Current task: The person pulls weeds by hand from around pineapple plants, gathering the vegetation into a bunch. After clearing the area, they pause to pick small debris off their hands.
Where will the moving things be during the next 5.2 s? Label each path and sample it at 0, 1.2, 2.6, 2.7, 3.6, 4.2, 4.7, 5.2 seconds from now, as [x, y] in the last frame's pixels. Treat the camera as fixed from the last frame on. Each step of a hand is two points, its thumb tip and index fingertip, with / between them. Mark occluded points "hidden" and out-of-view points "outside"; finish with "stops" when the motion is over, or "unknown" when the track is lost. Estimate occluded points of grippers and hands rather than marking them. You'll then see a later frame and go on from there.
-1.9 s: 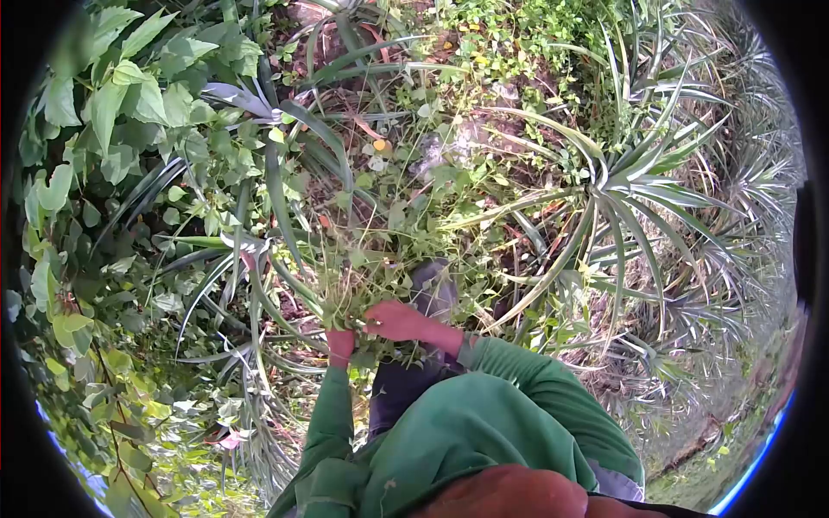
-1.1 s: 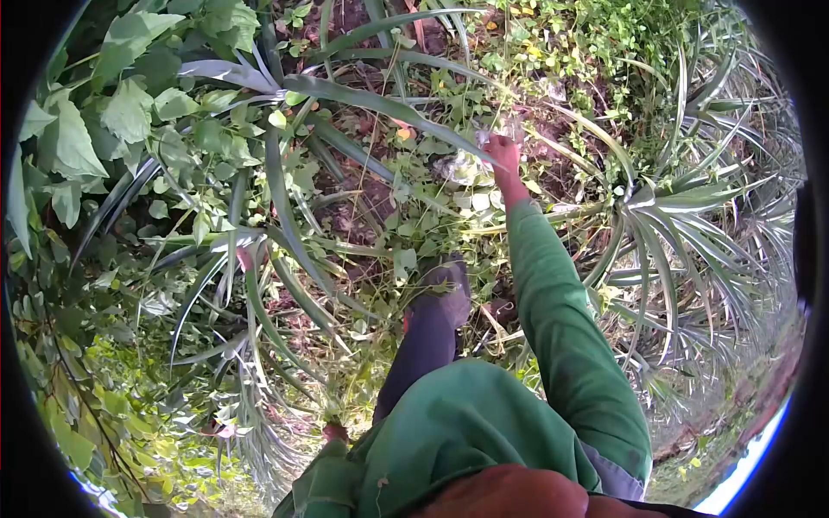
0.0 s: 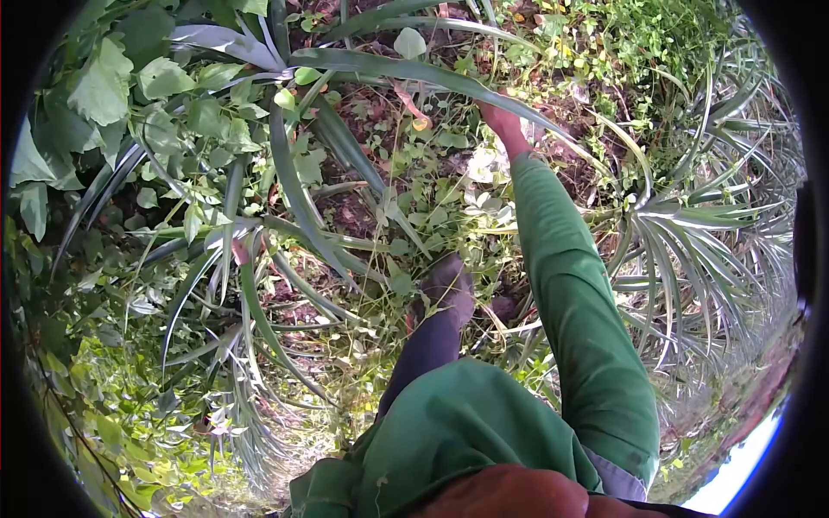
tangled bunch of weeds: [355, 395] [356, 385] [351, 370] [351, 370] [351, 370] hidden hidden hidden
weed vine with a yellow leaf: hidden hidden hidden hidden [550, 47] [565, 38] stops
left hand: [357, 424]/[345, 421] [362, 414]/[338, 412] [363, 406]/[334, 400] [365, 407]/[335, 401] [365, 400]/[340, 393] [364, 397]/[340, 389] stops
right hand: [474, 99]/[489, 93] [462, 65]/[455, 38] [479, 95]/[487, 89] [479, 101]/[484, 96] [506, 65]/[513, 39] [549, 41]/[554, 38] [549, 48]/[562, 45] [551, 47]/[549, 44]

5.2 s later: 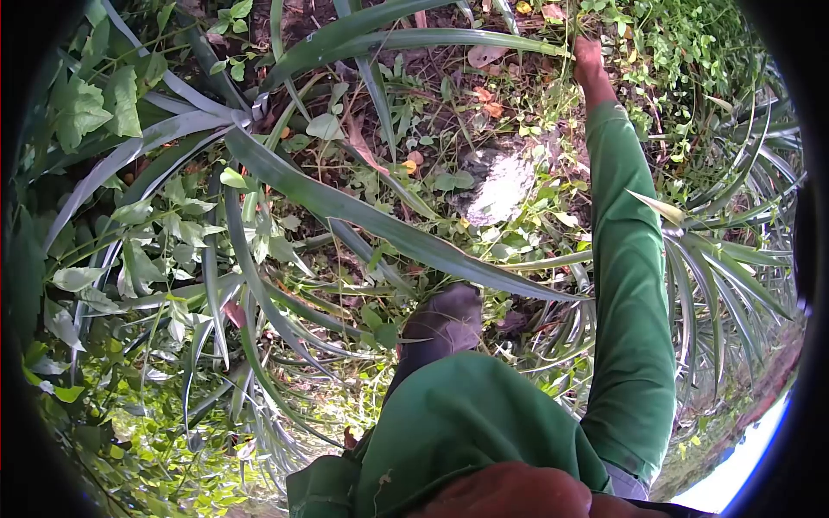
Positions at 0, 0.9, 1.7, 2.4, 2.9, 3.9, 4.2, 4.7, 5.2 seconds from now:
weed vine with a yellow leaf: [587, 35] [578, 39] [561, 112] [478, 293] [468, 377] [456, 365] [442, 403] [447, 464] [399, 478]
left hand: [372, 423]/[350, 417] [372, 418]/[351, 411] [374, 419]/[358, 412] [378, 422]/[360, 418] [375, 418]/[363, 412] [420, 260]/[434, 271] [404, 320]/[417, 332] [415, 432]/[425, 441] [364, 445]/[375, 452]
right hand: [566, 41]/[564, 37] [576, 33]/[570, 31] [556, 98]/[542, 95] [484, 272]/[484, 279] [486, 353]/[494, 368] [459, 367]/[461, 378] [453, 403]/[457, 410] [457, 478]/[458, 476] [415, 474]/[408, 457]

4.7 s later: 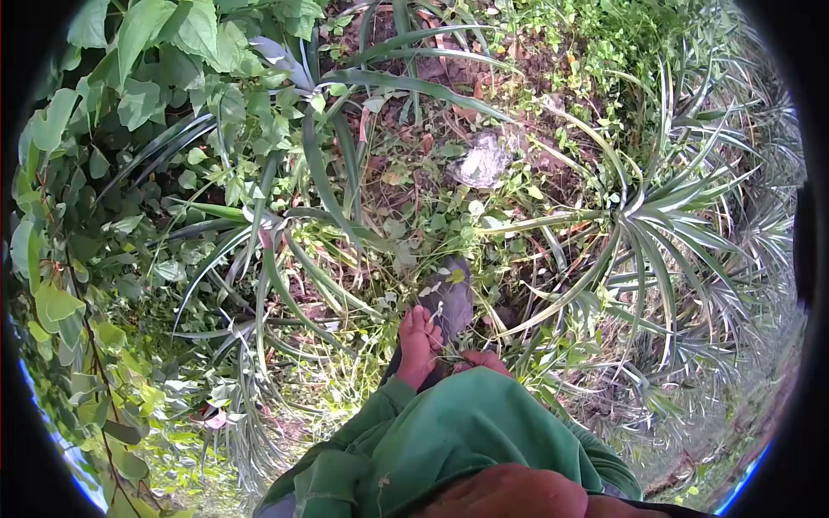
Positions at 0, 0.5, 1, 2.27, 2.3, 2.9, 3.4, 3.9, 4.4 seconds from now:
weed vine with a yellow leaf: [447, 330] [401, 345] [406, 317] [435, 353] [437, 351] [412, 321] [396, 307] hidden hidden
long green leafy vine: hidden hidden hidden [583, 320] [586, 321] [585, 379] [595, 403] [608, 408] [596, 394]
left hand: [416, 306]/[425, 319] [363, 334]/[373, 345] [369, 341]/[378, 351] [380, 329]/[390, 341] [380, 329]/[389, 342] [379, 309]/[380, 316] [368, 312]/[367, 307] [417, 317]/[394, 292] [615, 297]/[616, 310]
right hand: [456, 365]/[456, 370] [415, 338]/[409, 324] [391, 138]/[384, 121] [565, 351]/[569, 364] [574, 355]/[577, 371] [548, 405]/[543, 419] [568, 448]/[558, 461] [575, 448]/[560, 458] [561, 456]/[548, 466]

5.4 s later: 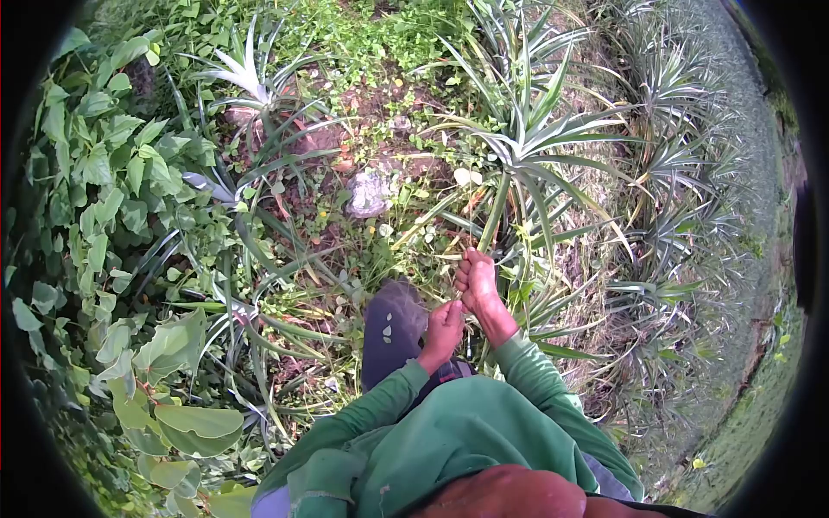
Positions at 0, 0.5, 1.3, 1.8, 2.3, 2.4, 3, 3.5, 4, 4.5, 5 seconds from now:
long green leafy vine: [471, 278] [500, 286] [470, 297] [501, 306] [471, 303] [480, 289] [510, 322] hidden hidden hidden hidden
left hand: [460, 302]/[465, 314] [482, 257]/[492, 255] [453, 321]/[455, 336] [477, 251]/[488, 258] [472, 341]/[475, 340] [469, 344]/[472, 339] [496, 353]/[494, 323] [487, 340]/[481, 312] [488, 340]/[484, 312] [528, 337]/[531, 308] [543, 338]/[546, 320]
right hand: [471, 247]/[467, 258] [495, 334]/[497, 351] [473, 259]/[474, 271] [498, 373]/[500, 379] [475, 273]/[468, 281] [485, 281]/[479, 291] [523, 465]/[523, 467] [514, 465]/[515, 466] [534, 430]/[537, 425] [614, 257]/[583, 236] [608, 253]/[581, 237]

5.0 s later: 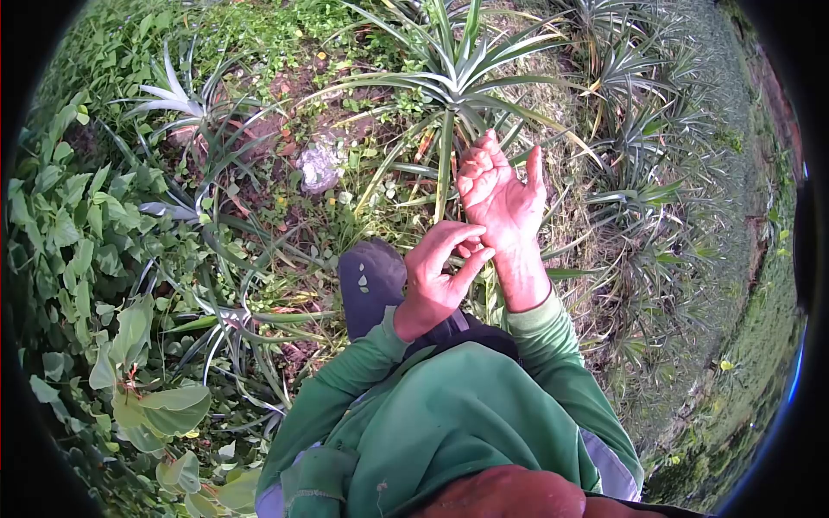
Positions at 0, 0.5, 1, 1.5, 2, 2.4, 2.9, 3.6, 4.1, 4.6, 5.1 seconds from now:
left hand: [487, 251]/[482, 230] [490, 254]/[479, 230] [480, 257]/[475, 236] [467, 249]/[466, 238] [453, 244]/[449, 235] [454, 248]/[444, 235] [446, 242]/[439, 235] [447, 252]/[439, 236] [437, 251]/[431, 239] [435, 264]/[430, 254] [434, 265]/[428, 255]
right hand: [539, 146]/[495, 134] [537, 141]/[493, 130] [528, 143]/[480, 137] [519, 143]/[468, 135] [504, 144]/[450, 141] [496, 142]/[437, 141] [491, 141]/[430, 139] [490, 139]/[430, 140] [490, 140]/[429, 141] [494, 141]/[434, 141] [496, 143]/[430, 143]

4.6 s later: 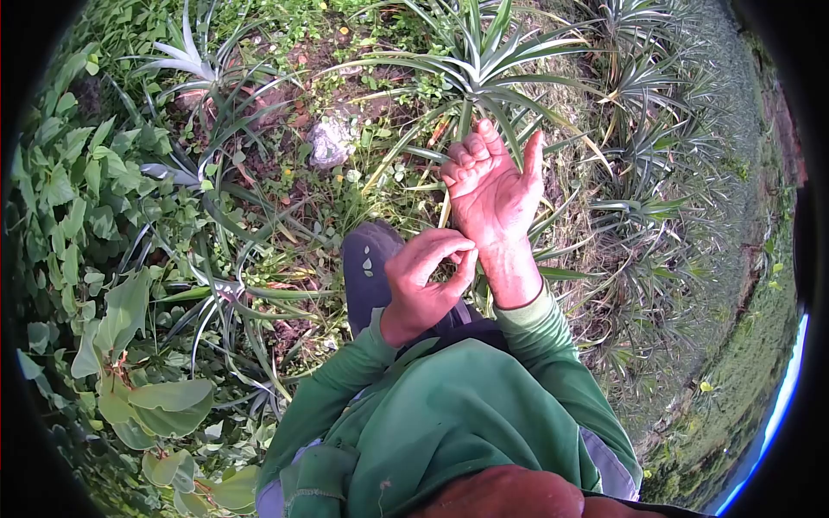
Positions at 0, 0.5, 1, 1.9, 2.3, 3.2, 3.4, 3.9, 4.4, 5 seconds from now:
left hand: [471, 251]/[469, 240] [470, 251]/[467, 240] [467, 251]/[464, 242] [463, 255]/[460, 247] [458, 255]/[454, 248] [458, 254]/[454, 246] [458, 253]/[455, 245] [458, 253]/[454, 244] [456, 255]/[454, 247] [461, 252]/[458, 241]
right hand: [542, 135]/[489, 125] [544, 136]/[485, 125] [542, 137]/[474, 126] [541, 141]/[461, 131] [539, 137]/[464, 129] [536, 141]/[453, 132] [532, 142]/[448, 133] [532, 139]/[447, 132] [538, 133]/[463, 127] [543, 133]/[465, 125]

